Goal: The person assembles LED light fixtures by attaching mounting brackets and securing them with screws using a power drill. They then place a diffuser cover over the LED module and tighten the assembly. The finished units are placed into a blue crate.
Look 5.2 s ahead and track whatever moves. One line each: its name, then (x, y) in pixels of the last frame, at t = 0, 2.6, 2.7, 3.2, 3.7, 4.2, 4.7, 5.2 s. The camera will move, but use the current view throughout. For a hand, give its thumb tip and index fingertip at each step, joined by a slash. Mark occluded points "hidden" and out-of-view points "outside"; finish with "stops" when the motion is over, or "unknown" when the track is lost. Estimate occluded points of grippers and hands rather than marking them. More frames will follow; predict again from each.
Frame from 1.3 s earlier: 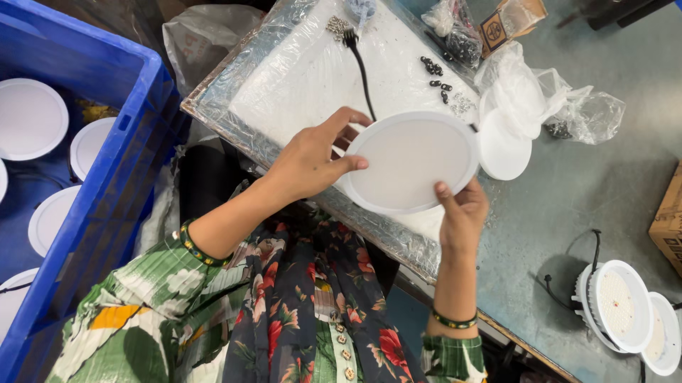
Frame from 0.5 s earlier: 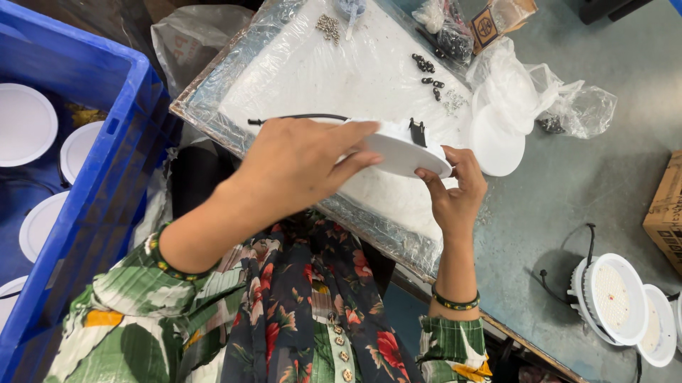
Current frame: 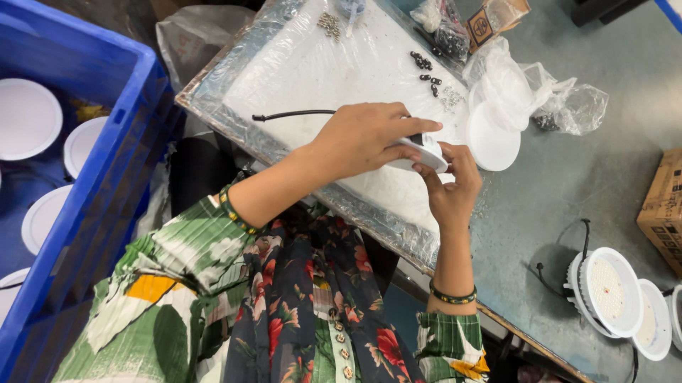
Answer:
white round LED light with diffuser and black cable: (413, 152) (427, 163) (427, 162) (419, 158) (389, 186) (376, 188) stops
left hand: (414, 154)/(435, 124) (451, 175)/(470, 143) (451, 175)/(467, 131) (446, 180)/(451, 109) (388, 206)/(418, 149) (371, 217)/(403, 166) (378, 212)/(398, 171) (381, 209)/(394, 165)
right hand: (413, 162)/(436, 146) (483, 275)/(487, 206) (482, 251)/(487, 178) (431, 161)/(448, 142) (425, 162)/(418, 184) (405, 178)/(401, 189) (399, 180)/(397, 186) (397, 170)/(396, 183)

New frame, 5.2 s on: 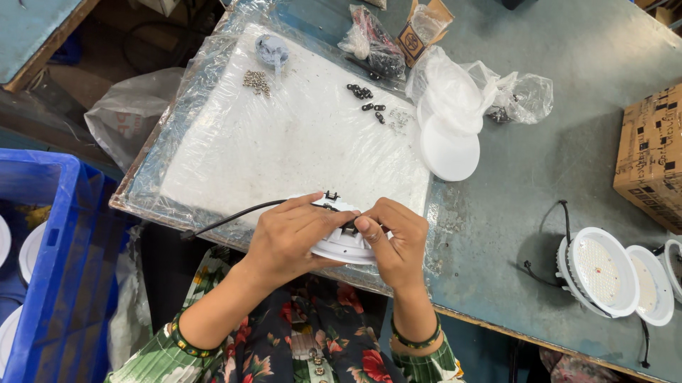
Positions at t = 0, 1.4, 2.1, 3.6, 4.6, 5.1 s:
white round LED light with diffuser and black cable: (336, 236) (332, 240) (341, 234) (365, 215) (358, 218) (359, 213)
green electric screwdriver: hidden hidden hidden hidden outside (600, 221)
left hand: (352, 255)/(352, 211) (327, 268)/(342, 205) (329, 252)/(353, 192) (367, 228)/(382, 164) (344, 231)/(366, 169) (362, 231)/(372, 164)
right hand: (357, 217)/(361, 224) (403, 133)/(404, 130) (391, 159)/(394, 156) (382, 224)/(383, 216) outside outside/(550, 197)

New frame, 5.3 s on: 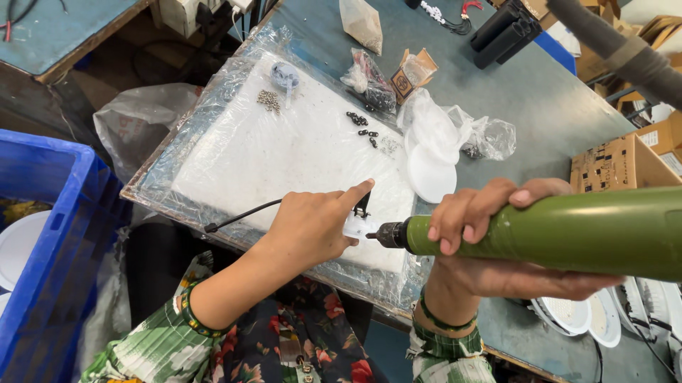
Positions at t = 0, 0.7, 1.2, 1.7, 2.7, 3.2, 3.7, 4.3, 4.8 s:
white round LED light with diffuser and black cable: (354, 223) (353, 223) (354, 219) (352, 201) (332, 149) (314, 189) (323, 195) (341, 205) (347, 211)
green electric screwdriver: (554, 229) (542, 225) (544, 239) (521, 116) hidden hidden hidden (479, 76) (479, 76)
left hand: (353, 241)/(367, 179) (354, 243)/(369, 178) (356, 236)/(371, 175) (354, 212)/(358, 175) (281, 174)/(282, 146) (267, 166)/(270, 128) (325, 179)/(330, 137) (346, 195)/(348, 167) (349, 217)/(357, 167)
right hand: (640, 278)/(518, 210) (627, 275)/(505, 205) (594, 280)/(491, 211) (482, 122)/(495, 109) (375, 196)/(366, 171) (341, 196)/(351, 170) (336, 195)/(345, 167) (349, 200)/(359, 172) (366, 177)/(366, 189)

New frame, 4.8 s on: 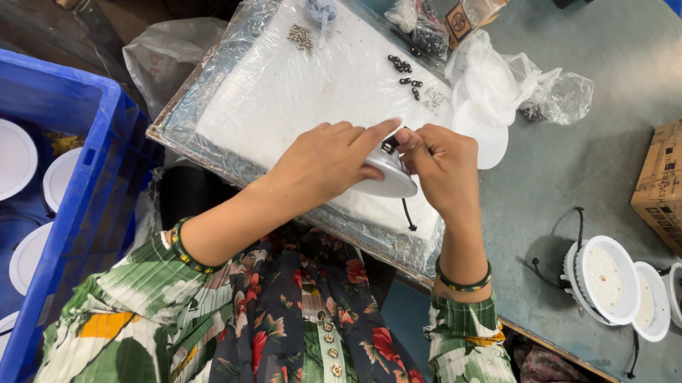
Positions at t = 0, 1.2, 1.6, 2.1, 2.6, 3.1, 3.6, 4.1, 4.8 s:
white round LED light with diffuser and black cable: (378, 170) (361, 204) (375, 207) (380, 196) (376, 204) (354, 203) (366, 208) (365, 194) (358, 194)
left hand: (380, 176)/(394, 120) (342, 216)/(384, 161) (358, 209)/(395, 152) (368, 206)/(397, 141) (366, 213)/(396, 155) (355, 221)/(396, 170) (364, 217)/(394, 159) (364, 206)/(392, 143) (347, 206)/(371, 140)
right hand: (403, 134)/(402, 147) (431, 112)/(437, 101) (430, 119)/(432, 115) (431, 135)/(435, 133) (434, 184)/(431, 180) (380, 224)/(380, 220) (377, 219)/(378, 213) (379, 206)/(380, 197) outside

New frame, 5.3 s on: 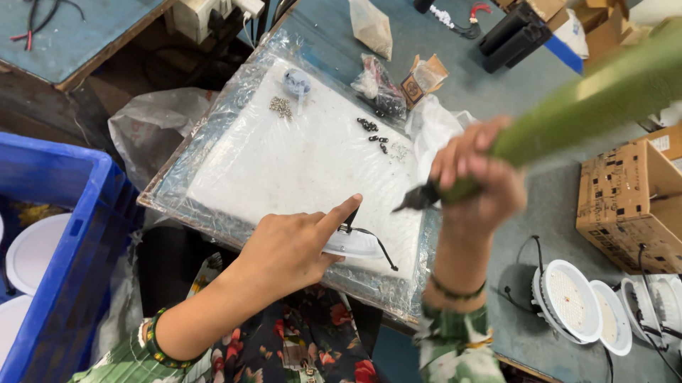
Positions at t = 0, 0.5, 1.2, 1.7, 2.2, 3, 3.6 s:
white round LED light with diffuser and black cable: (346, 243) (343, 245) (346, 247) (353, 230) (359, 227) (305, 279) (325, 247)
green electric screwdriver: (554, 122) (545, 228) (537, 221) (548, 249) (545, 236) (547, 142) (485, 132)
left hand: (336, 260)/(353, 193) (346, 262)/(361, 197) (348, 260)/(363, 195) (356, 247)/(366, 183) (360, 238)/(371, 176) (287, 307)/(303, 289) (307, 266)/(305, 238)
right hand: (482, 160)/(483, 145) (444, 248)/(446, 231) (442, 234)/(446, 220) (428, 229)/(443, 219) (439, 218)/(450, 204) (494, 139)/(493, 120) (492, 134)/(489, 121)

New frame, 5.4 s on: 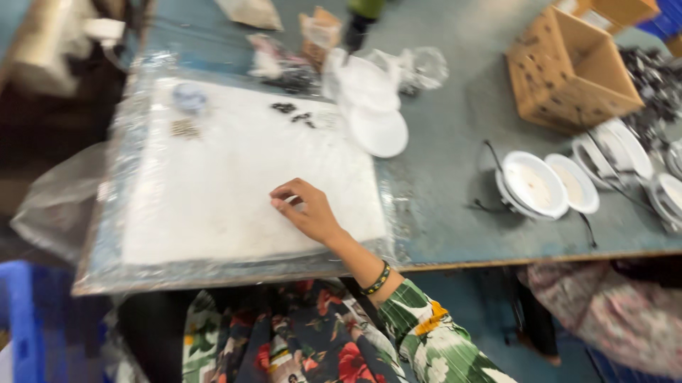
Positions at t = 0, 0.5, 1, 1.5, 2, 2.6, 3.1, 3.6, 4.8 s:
open white LED housing with cable: (534, 183) (534, 183) (534, 183) (470, 172) (412, 166) (412, 166) (424, 151) (328, 179) (273, 223)
open white LED housing with cable: (522, 197) (522, 197) (522, 197) (468, 187) (425, 172) stops
open white LED housing with cable: (572, 184) (572, 184) (572, 184) (572, 184) (565, 185) (489, 191) stops
left hand: (16, 307)/(0, 297) (245, 219)/(245, 200) (236, 233)/(234, 218) (219, 236)/(216, 218) (237, 220)/(234, 200) (237, 231)/(237, 214) (265, 285)/(251, 247) (269, 282)/(251, 249) (279, 251)/(257, 215)
right hand: (276, 202)/(275, 196) (380, 176)/(382, 173) (566, 205)/(571, 219) (506, 184)/(500, 182) (518, 180)/(545, 178) (459, 173)/(462, 161) (433, 172)/(436, 165) (381, 169)/(368, 158) (305, 172)/(302, 163)

